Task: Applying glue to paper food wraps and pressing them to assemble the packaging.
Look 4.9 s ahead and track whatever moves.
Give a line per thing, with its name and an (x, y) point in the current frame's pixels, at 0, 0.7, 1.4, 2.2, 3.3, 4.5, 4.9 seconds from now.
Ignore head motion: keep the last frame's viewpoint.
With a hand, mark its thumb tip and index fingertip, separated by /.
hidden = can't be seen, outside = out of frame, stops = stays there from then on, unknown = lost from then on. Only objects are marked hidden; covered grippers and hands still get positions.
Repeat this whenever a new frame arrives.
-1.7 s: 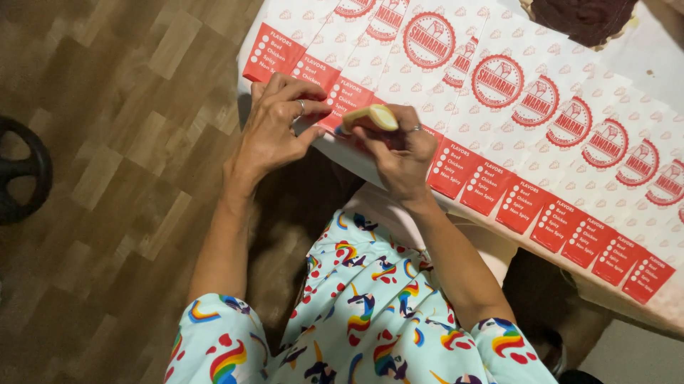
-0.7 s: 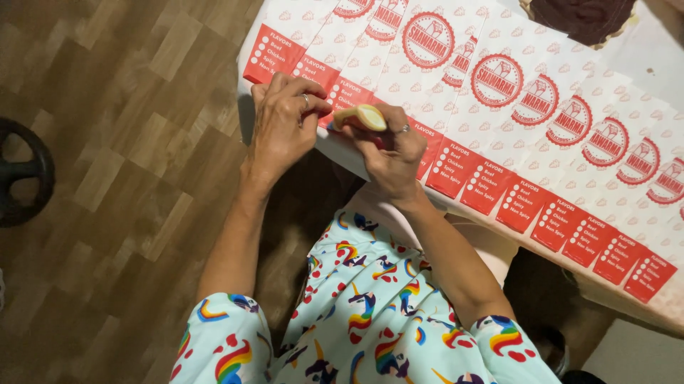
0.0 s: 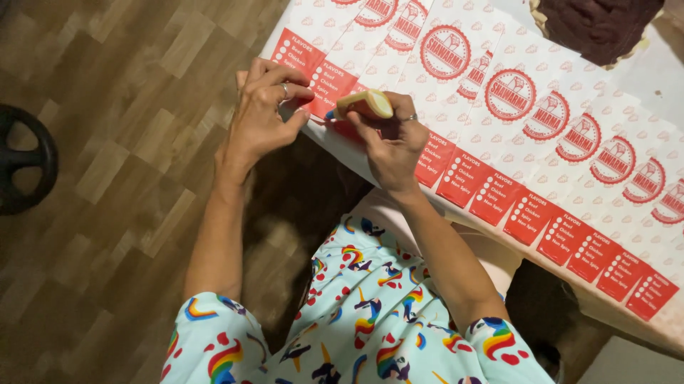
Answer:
yellow glue bottle with blue tip: (363, 106) (356, 101) (340, 99) (338, 85) (313, 64) (277, 48) (382, 33)
left hand: (307, 107)/(312, 102) (299, 111)/(311, 99) (306, 101)/(311, 99) (275, 68)/(277, 66) (272, 78)/(278, 66) (250, 71)/(275, 66) (245, 71)/(271, 60)
right hand: (356, 113)/(373, 101) (350, 110)/(365, 97) (334, 106)/(342, 99) (330, 94)/(351, 78) (309, 75)/(322, 57) (291, 70)/(285, 46) (358, 49)/(380, 21)

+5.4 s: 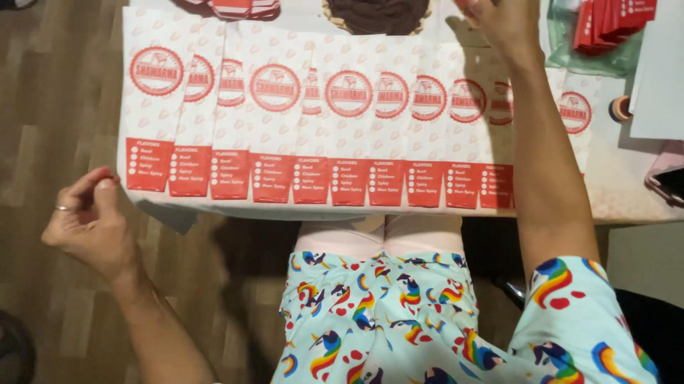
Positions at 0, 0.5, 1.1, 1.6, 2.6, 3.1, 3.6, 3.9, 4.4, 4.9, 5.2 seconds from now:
yellow glue bottle with blue tip: (466, 6) hidden hidden (550, 22) hidden hidden hidden hidden hidden hidden hidden
red and white shawarma paper wrap: (575, 133) (577, 134) (579, 134) (557, 133) (563, 137) (562, 136) (567, 135) (579, 136) (587, 136) stops
left hand: (105, 180)/(104, 169) (391, 144)/(383, 151) (594, 209)/(608, 202) (569, 208)/(570, 203) (561, 208)/(568, 200) (562, 205)/(566, 196) (559, 208)/(575, 200) (559, 203)/(574, 195) (545, 211)/(550, 205) (540, 206)/(532, 206) (537, 203)/(529, 201)

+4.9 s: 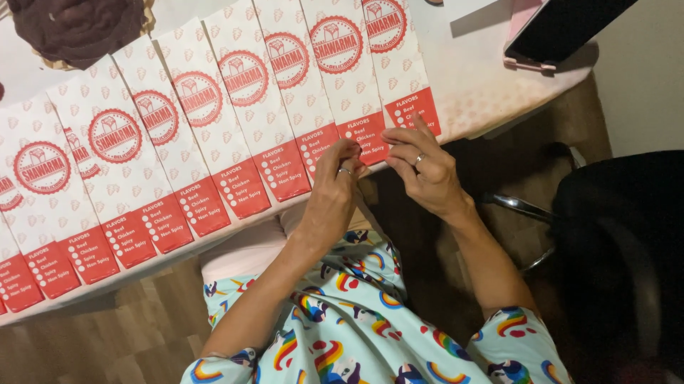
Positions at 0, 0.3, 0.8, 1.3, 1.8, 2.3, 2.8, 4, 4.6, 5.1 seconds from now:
left hand: (364, 164)/(358, 166) (363, 160)/(354, 161) (357, 161)/(350, 154) (355, 163)/(354, 150) (348, 171)/(347, 158) (319, 183)/(310, 169) (325, 187)/(324, 184) (322, 179)/(322, 175) (321, 180)/(318, 179) (335, 168)/(316, 169)
right hand: (383, 155)/(387, 155) (379, 152)/(389, 152) (382, 143)/(386, 143) (374, 146)/(384, 139) (378, 151)/(370, 142) (337, 178)/(334, 164) (346, 178)/(345, 173) (336, 163)/(343, 163) stops

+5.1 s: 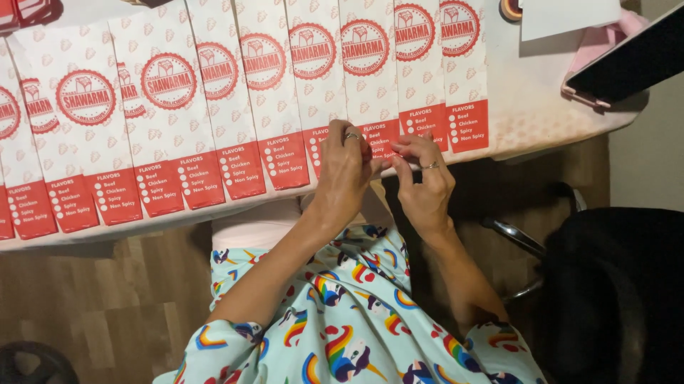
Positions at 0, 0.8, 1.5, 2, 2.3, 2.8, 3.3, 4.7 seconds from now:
left hand: (383, 158)/(365, 154) (316, 185)/(311, 168) (326, 182)/(323, 180) (326, 173)/(320, 176) (319, 175)/(317, 167) (331, 175)/(321, 164) (316, 177)/(318, 167) (267, 198)/(266, 190)
right hand: (391, 153)/(398, 152) (370, 164)/(367, 143) (348, 179)/(350, 174) (343, 167)/(354, 169) (344, 162)/(348, 155) (345, 162)/(348, 160) (354, 163)/(347, 158) (297, 189)/(296, 187)

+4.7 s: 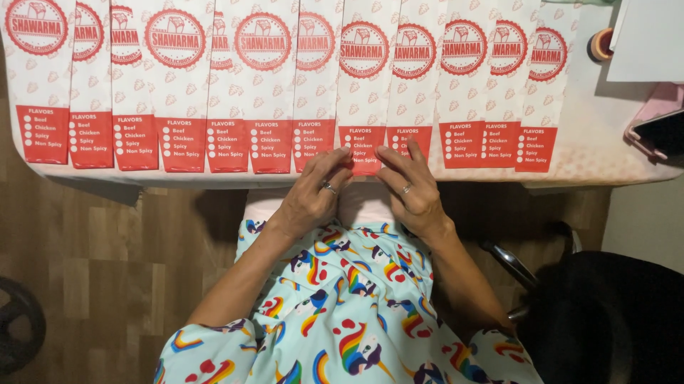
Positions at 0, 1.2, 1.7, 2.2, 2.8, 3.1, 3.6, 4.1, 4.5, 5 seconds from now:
left hand: (350, 176)/(349, 169) (360, 160)/(349, 155) (346, 163)/(349, 155) (310, 178)/(310, 168) (300, 174)/(299, 166) (303, 178)/(303, 174) (309, 168)/(298, 170) (311, 163)/(302, 155) (300, 168)/(304, 157) (245, 183)/(237, 168)
right hand: (378, 174)/(377, 171) (378, 161)/(380, 154) (368, 162)/(379, 153) (358, 171)/(364, 149) (322, 181)/(323, 166) (327, 178)/(329, 173) (325, 167)/(334, 164) (331, 164)/(332, 152) (318, 164)/(327, 151) (279, 179)/(275, 166)

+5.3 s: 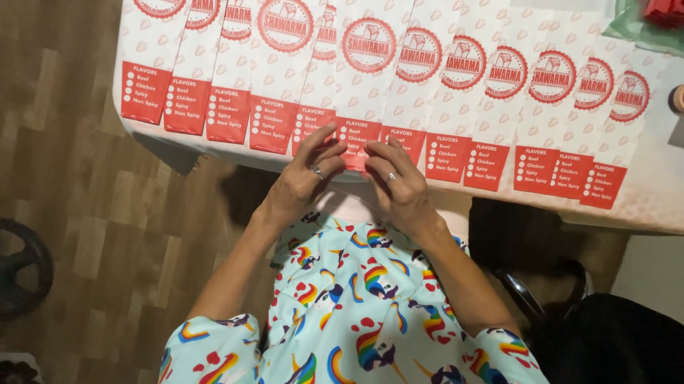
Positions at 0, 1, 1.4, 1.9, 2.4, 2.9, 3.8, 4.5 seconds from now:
left hand: (342, 165)/(343, 160) (343, 159)/(339, 149) (350, 155)/(340, 143) (339, 153)/(338, 144) (292, 161)/(288, 149) (292, 159)/(293, 158) (293, 151)/(292, 141) (295, 149)/(291, 137)
right hand: (361, 171)/(364, 162) (354, 159)/(368, 153) (366, 160)/(369, 152) (356, 157)/(367, 149) (326, 166)/(325, 152) (317, 165)/(318, 160) (310, 148)/(316, 140) (302, 152)/(317, 143)

